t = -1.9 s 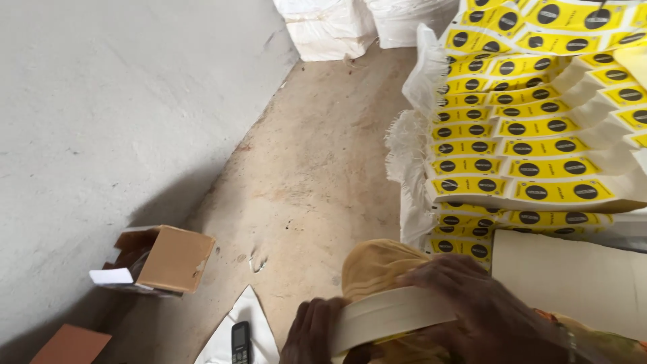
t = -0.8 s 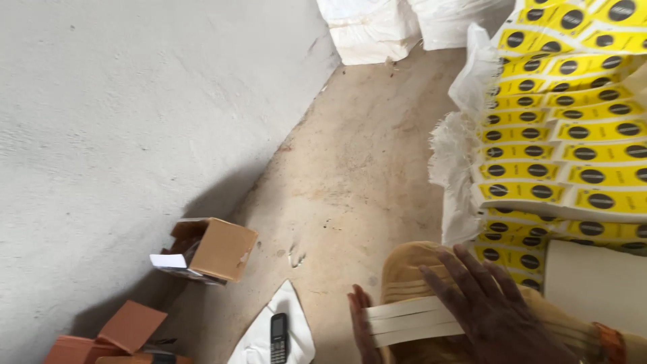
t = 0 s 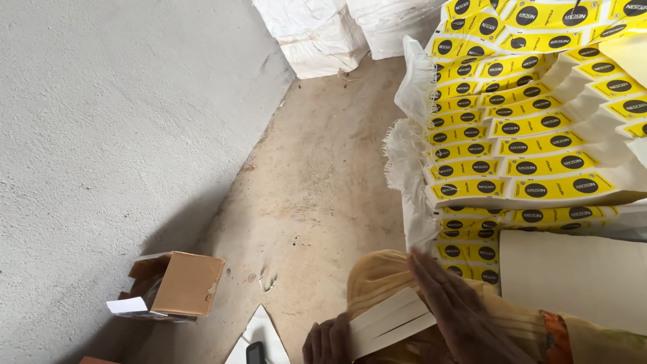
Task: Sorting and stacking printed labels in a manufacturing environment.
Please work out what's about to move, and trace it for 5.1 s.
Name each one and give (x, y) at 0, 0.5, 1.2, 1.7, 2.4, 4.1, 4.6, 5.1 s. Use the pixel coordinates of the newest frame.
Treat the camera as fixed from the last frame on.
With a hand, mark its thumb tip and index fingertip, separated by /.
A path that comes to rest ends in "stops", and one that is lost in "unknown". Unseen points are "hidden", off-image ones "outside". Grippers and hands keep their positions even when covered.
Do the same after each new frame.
stack of yellow printed labels: (389, 322) (382, 312) (386, 310) (387, 319) outside hidden hidden hidden
left hand: (356, 329)/(341, 311) (366, 327)/(345, 295) (368, 327)/(346, 291) (351, 339)/(345, 301) unknown
right hand: (415, 335)/(407, 266) (410, 320)/(380, 267) (417, 320)/(396, 262) (423, 327)/(410, 283) outside outside outside outside

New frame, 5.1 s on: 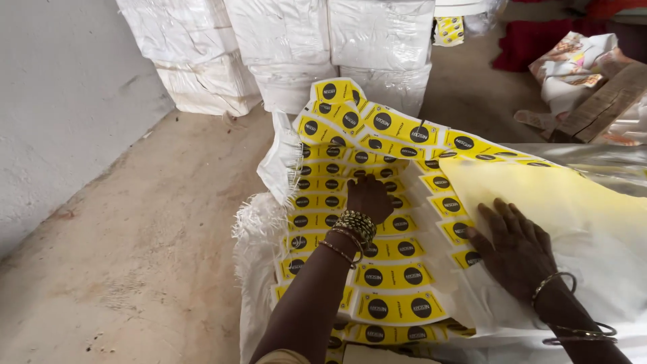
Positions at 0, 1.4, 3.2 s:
stack of yellow printed labels: hidden (388, 168) (333, 334)
left hand: (391, 199)/(377, 190) (399, 182)/(391, 182) (282, 271)/(302, 297)
right hand: (473, 238)/(486, 206) (470, 233)/(486, 205) outside/(325, 344)

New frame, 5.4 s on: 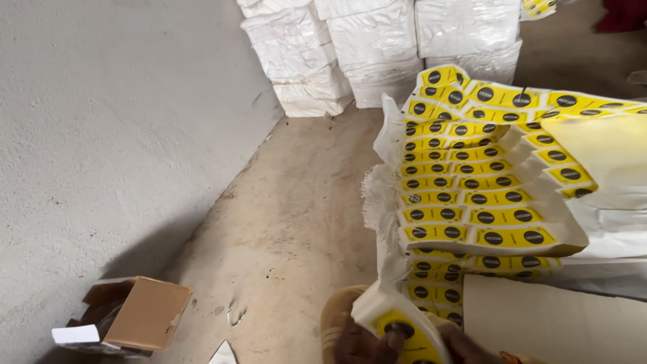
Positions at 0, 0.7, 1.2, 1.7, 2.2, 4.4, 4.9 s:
stack of yellow printed labels: (402, 329) outside outside outside outside hidden outside
left hand: (394, 338)/(366, 296) outside/(315, 355) outside outside outside unknown
right hand: (436, 349)/(433, 304) outside/(412, 312) outside/(397, 339) outside/(383, 339) outside/(389, 349) outside outside

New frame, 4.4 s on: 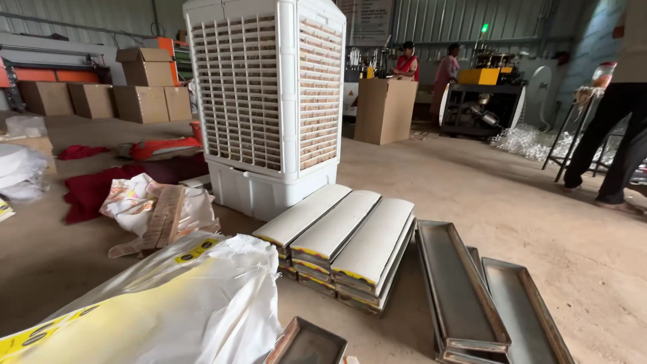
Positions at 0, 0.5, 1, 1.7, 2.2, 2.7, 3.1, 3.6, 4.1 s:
right hand: (332, 352)/(334, 340) outside outside outside outside unknown

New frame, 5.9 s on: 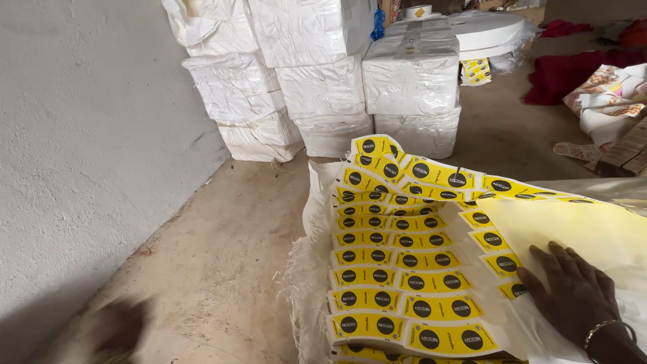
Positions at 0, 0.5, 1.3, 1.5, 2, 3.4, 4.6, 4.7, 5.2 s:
left hand: (172, 307)/(163, 297) (362, 217)/(357, 212) (366, 208)/(356, 205) (368, 216)/(362, 200) (363, 225)/(361, 211) (397, 241)/(395, 238) (413, 205)/(399, 209) (415, 205)/(403, 211) (400, 212)/(398, 215)
right hand: (525, 277)/(539, 249) (518, 277)/(530, 250) (517, 284)/(531, 253) (517, 283)/(531, 252) (514, 279)/(526, 251) (396, 264)/(412, 233) (393, 265)/(414, 237) stops

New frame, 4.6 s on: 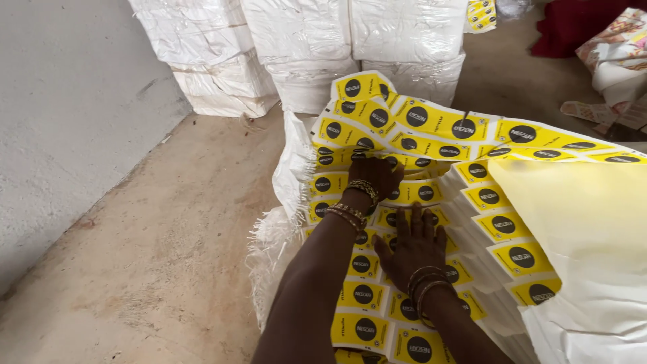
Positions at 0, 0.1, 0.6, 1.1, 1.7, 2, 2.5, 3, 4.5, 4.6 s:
stack of yellow printed labels: (406, 189) (409, 189) (402, 192) (404, 185) (361, 211) (409, 306) (429, 357) outside outside outside
left hand: (403, 166)/(386, 172) (406, 168)/(390, 174) (386, 175)/(383, 179) (398, 151)/(393, 152) (363, 170)/(337, 185) (391, 258)/(369, 283) (403, 307)/(409, 323) (341, 275)/(388, 303) (378, 321)/(380, 312) (392, 361)/(402, 341)
right hand: (375, 238)/(403, 205) (376, 238)/(403, 206) (375, 242)/(401, 209) (379, 241)/(405, 209) (390, 249)/(407, 224) (568, 318)/(480, 338) (486, 310)/(494, 304) outside outside/(430, 363) outside

